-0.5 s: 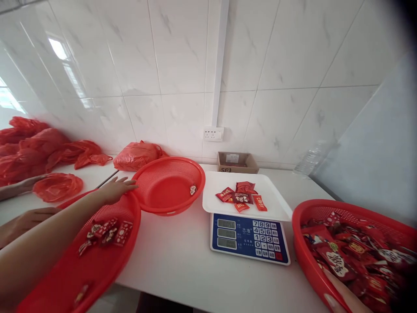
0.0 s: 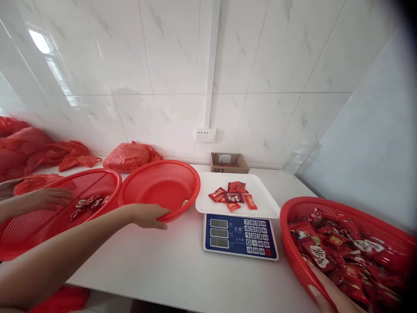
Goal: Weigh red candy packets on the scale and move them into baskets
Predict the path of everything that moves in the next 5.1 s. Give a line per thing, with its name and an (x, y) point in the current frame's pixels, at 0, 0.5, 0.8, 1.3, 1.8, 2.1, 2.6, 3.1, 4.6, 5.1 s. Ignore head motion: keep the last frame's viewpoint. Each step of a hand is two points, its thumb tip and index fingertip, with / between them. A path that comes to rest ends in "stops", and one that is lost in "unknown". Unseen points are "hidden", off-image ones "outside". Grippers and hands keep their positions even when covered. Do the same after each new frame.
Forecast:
small round red basket: (160, 190) (163, 175) stops
handful of red candy packets: (226, 198) (226, 198) (233, 195) (199, 164) (163, 190) (163, 190) (163, 190) (163, 190) hidden hidden
bunch of red and orange candy packets: (242, 192) (242, 192) (242, 192) (242, 192) (242, 192) (245, 190) (227, 168) hidden hidden hidden
triangular red candy packet: hidden hidden hidden hidden hidden hidden hidden hidden (377, 237) (275, 196)
left hand: (168, 226)/(171, 217) (226, 199)/(223, 180) (243, 202)/(244, 189) (201, 166)/(205, 164) (221, 181)/(218, 171) (265, 209)/(260, 194) (227, 174)/(234, 168) (187, 194)/(186, 186) (189, 215)/(190, 211) (189, 215)/(190, 212)

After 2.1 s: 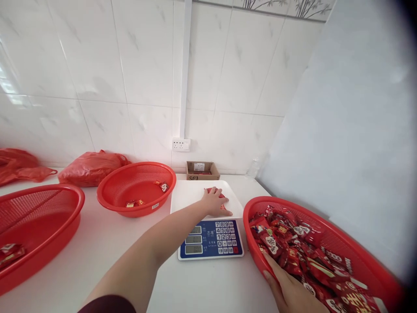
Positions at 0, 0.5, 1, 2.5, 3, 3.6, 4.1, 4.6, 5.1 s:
bunch of red and orange candy packets: (216, 196) (200, 177) hidden hidden hidden hidden hidden hidden hidden
triangular red candy packet: hidden hidden hidden (303, 223) (238, 199) (191, 189) stops
small square red candy packet: hidden hidden hidden hidden (241, 202) (217, 200) stops
left hand: (232, 211)/(228, 198) (200, 182)/(206, 176) (161, 204)/(161, 196) (164, 226)/(165, 222) stops
right hand: (271, 270)/(262, 251) (271, 271)/(262, 252) (271, 271)/(263, 249) (298, 224)/(297, 223) (237, 195)/(237, 192) (269, 198)/(273, 192) (280, 226)/(287, 214) (284, 218)/(286, 222) (283, 238)/(282, 223)

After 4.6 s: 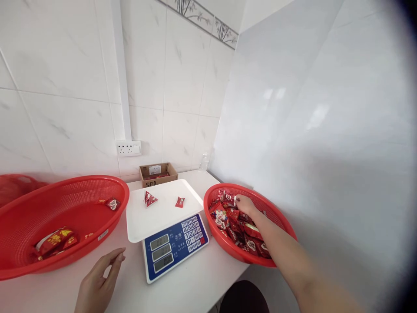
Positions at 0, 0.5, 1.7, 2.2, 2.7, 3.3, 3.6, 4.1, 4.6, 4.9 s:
red candy packet with white emblem: hidden (228, 205) (159, 212) stops
red candy packet with dark print: hidden hidden (189, 195) (172, 200) (166, 196) stops
right hand: (231, 199)/(233, 202) (233, 215)/(230, 204) (186, 201)/(182, 188) (171, 204)/(168, 192) (162, 201)/(160, 190) (138, 217)/(140, 202) (150, 207)/(151, 194) (237, 220)/(234, 212) (237, 216)/(237, 214) (235, 222)/(233, 222)

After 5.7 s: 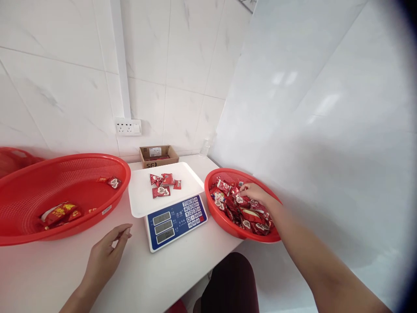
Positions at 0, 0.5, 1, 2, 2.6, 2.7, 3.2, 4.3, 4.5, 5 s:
red candy packet with white lettering: hidden hidden (232, 176) (168, 187) stops
left hand: (128, 233)/(130, 228) (129, 233)/(130, 229) (130, 232)/(133, 229) (124, 231)/(127, 227) (151, 209)/(154, 202) (161, 202)/(164, 196) (175, 196)/(172, 183) (170, 175)/(167, 169) (158, 174)/(156, 168) (158, 176)/(156, 168)
right hand: (240, 197)/(240, 197) (243, 204)/(243, 201) (225, 176)/(226, 177) (230, 208)/(230, 198) (225, 224)/(221, 212) stops

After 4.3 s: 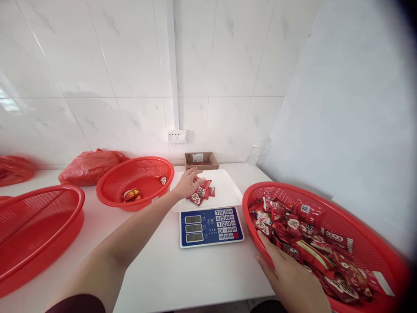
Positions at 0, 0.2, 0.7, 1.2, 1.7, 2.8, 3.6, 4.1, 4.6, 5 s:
bright red rectangular candy packet: hidden hidden hidden hidden hidden hidden (291, 221) (286, 211) (229, 193) (213, 191)
left hand: (203, 179)/(202, 173) (192, 176)/(192, 171) (193, 178)/(193, 171) (195, 175)/(196, 176) (193, 177)/(194, 175) (154, 212)/(155, 212) (162, 224)/(163, 220) (163, 225)/(165, 222) stops
right hand: (263, 253)/(259, 235) (263, 253)/(259, 235) (261, 252)/(259, 235) (261, 252)/(259, 236) (261, 252)/(260, 236) (274, 243)/(267, 229) (299, 225)/(294, 224) (287, 212)/(288, 217) (231, 190)/(229, 189) (214, 188)/(213, 184)

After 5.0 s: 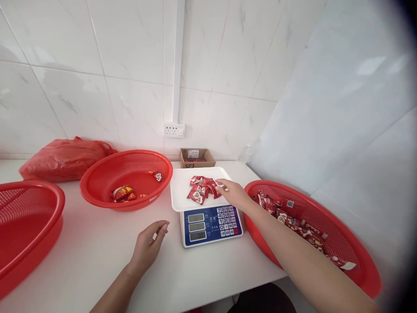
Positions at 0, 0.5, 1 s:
left hand: (166, 227)/(169, 225) (167, 228)/(170, 227) (180, 226)/(182, 223)
right hand: (219, 186)/(215, 181) (267, 229)/(260, 217) (272, 247)/(266, 235)

